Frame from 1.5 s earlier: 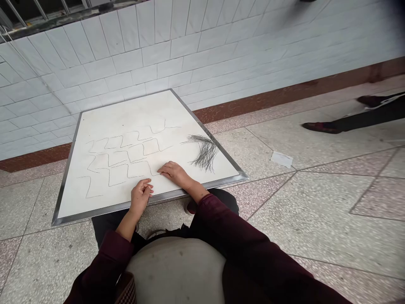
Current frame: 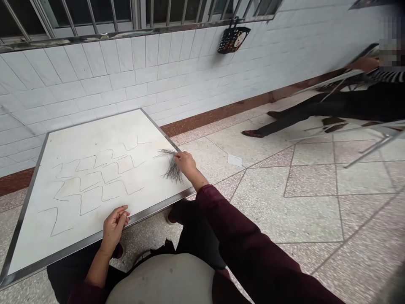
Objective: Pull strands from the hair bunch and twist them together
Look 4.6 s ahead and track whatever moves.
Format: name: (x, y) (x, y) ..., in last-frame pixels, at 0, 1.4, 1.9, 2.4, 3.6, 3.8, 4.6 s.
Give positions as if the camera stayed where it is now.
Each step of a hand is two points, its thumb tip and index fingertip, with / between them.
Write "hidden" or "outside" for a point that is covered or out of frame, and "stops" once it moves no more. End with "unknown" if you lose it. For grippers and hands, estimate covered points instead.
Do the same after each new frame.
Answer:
thin dark wire strand: hidden hidden (171, 157) (163, 182) (141, 196) (141, 196) (137, 192)
left hand: (126, 212)/(127, 207) (126, 212)/(127, 206) (126, 212)/(127, 207) (121, 196)/(120, 190) (134, 203)/(134, 191) (133, 204)/(132, 190) (133, 200)/(132, 188)
right hand: (176, 156)/(174, 157) (171, 161)/(172, 159) (175, 157)/(176, 156) (161, 176)/(158, 172) (147, 198)/(141, 196) stops

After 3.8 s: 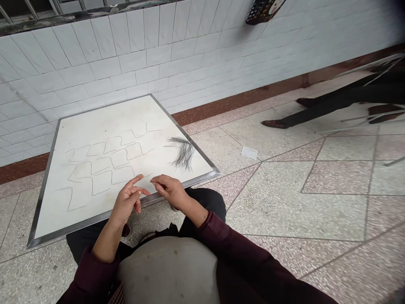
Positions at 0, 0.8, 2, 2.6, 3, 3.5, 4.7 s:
thin dark wire strand: (149, 182) (146, 177) (139, 186) (139, 187) (138, 192) (140, 193) (144, 192)
left hand: (142, 188)/(141, 176) (142, 183)/(140, 174) (133, 178)/(130, 174) (137, 181)/(133, 174) (135, 182)/(131, 174) (140, 185)/(136, 175) (144, 188)/(141, 178)
right hand: (155, 184)/(150, 182) (154, 182)/(149, 180) (142, 193)/(143, 190) (140, 195)/(141, 192) (141, 196)/(141, 196) (145, 198)/(140, 199) (149, 195)/(145, 195)

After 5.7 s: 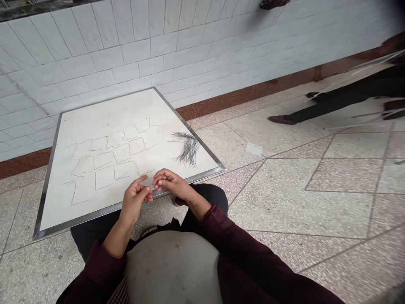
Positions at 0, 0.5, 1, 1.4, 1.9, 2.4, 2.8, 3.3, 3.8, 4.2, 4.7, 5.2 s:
thin dark wire strand: (153, 187) (154, 189) (154, 189) (155, 189) (151, 188) (152, 183) (147, 174) (147, 173) (148, 171) (154, 165) (154, 155) (150, 152)
left hand: (151, 186)/(147, 175) (153, 188)/(148, 176) (152, 188)/(147, 175) (153, 190)/(147, 176) (159, 197)/(159, 189) (159, 192)/(158, 185) (134, 176)/(134, 169) (139, 175)/(136, 167) (141, 173)/(139, 165) (138, 168)/(137, 158) (137, 178)/(140, 172) (140, 156)/(144, 150)
right hand: (158, 181)/(155, 178) (161, 179)/(158, 179) (160, 178)/(157, 179) (163, 174)/(160, 176) (148, 183)/(148, 182) (151, 179)/(150, 180) (154, 177)/(154, 178) (153, 174)/(151, 175) (156, 171)/(155, 173) (158, 158)/(156, 160) (157, 155)/(155, 155) (154, 155)/(153, 154)

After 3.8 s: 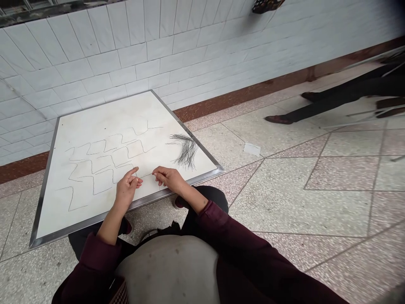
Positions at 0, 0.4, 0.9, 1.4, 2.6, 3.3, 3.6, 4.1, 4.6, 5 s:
thin dark wire strand: (147, 175) (153, 168) (152, 158) (148, 155) (149, 159) (150, 157) (149, 156) (150, 157) stops
left hand: (139, 177)/(138, 168) (136, 171)/(136, 161) (136, 182)/(138, 175) (138, 159)/(143, 153) (139, 163)/(148, 153) (136, 159)/(139, 150) (136, 159)/(139, 151) (137, 158)/(140, 150) (137, 190)/(139, 182) (134, 190)/(136, 184)
right hand: (154, 174)/(153, 176) (157, 161)/(154, 163) (155, 157)/(153, 158) (152, 157)/(152, 157) (153, 160)/(152, 162) (158, 161)/(156, 159) (158, 167)/(156, 167) (158, 164)/(157, 165) (182, 168)/(179, 167) (196, 147)/(193, 146)

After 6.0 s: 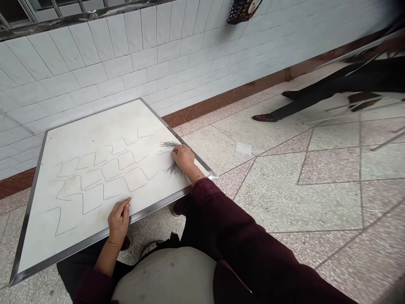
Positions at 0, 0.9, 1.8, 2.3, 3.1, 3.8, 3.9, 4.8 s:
thin dark wire strand: hidden hidden (177, 160) (179, 180) (164, 198) (167, 198) (168, 198) (149, 196)
left hand: (127, 206)/(130, 200) (127, 207)/(131, 200) (127, 206)/(131, 200) (124, 198)/(125, 192) (140, 200)/(143, 187) (138, 197)/(140, 185) (139, 197)/(142, 186) (137, 200)/(139, 183)
right hand: (174, 152)/(174, 152) (175, 151)/(177, 153) (179, 155)/(177, 155) (167, 165)/(167, 166) (147, 197)/(143, 198) (150, 191)/(146, 191) (151, 192)/(146, 192) (143, 196)/(141, 195)

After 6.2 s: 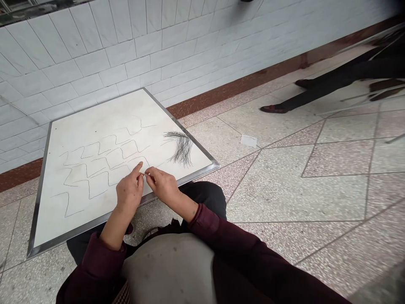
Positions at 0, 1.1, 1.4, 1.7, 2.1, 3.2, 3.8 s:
thin dark wire strand: (144, 174) (140, 175) (140, 176) (140, 177) (140, 178) (140, 175) (137, 168)
left hand: (140, 175)/(141, 163) (137, 174)/(133, 161) (136, 174)/(131, 160) (137, 173)/(132, 161) (137, 175)/(135, 163) (132, 166)/(132, 160) (121, 176)/(121, 170)
right hand: (147, 175)/(146, 174) (145, 179)/(142, 174) (147, 180)/(139, 175) (145, 181)/(141, 176) (147, 184)/(141, 180) (145, 181)/(140, 174) (148, 179)/(144, 171)

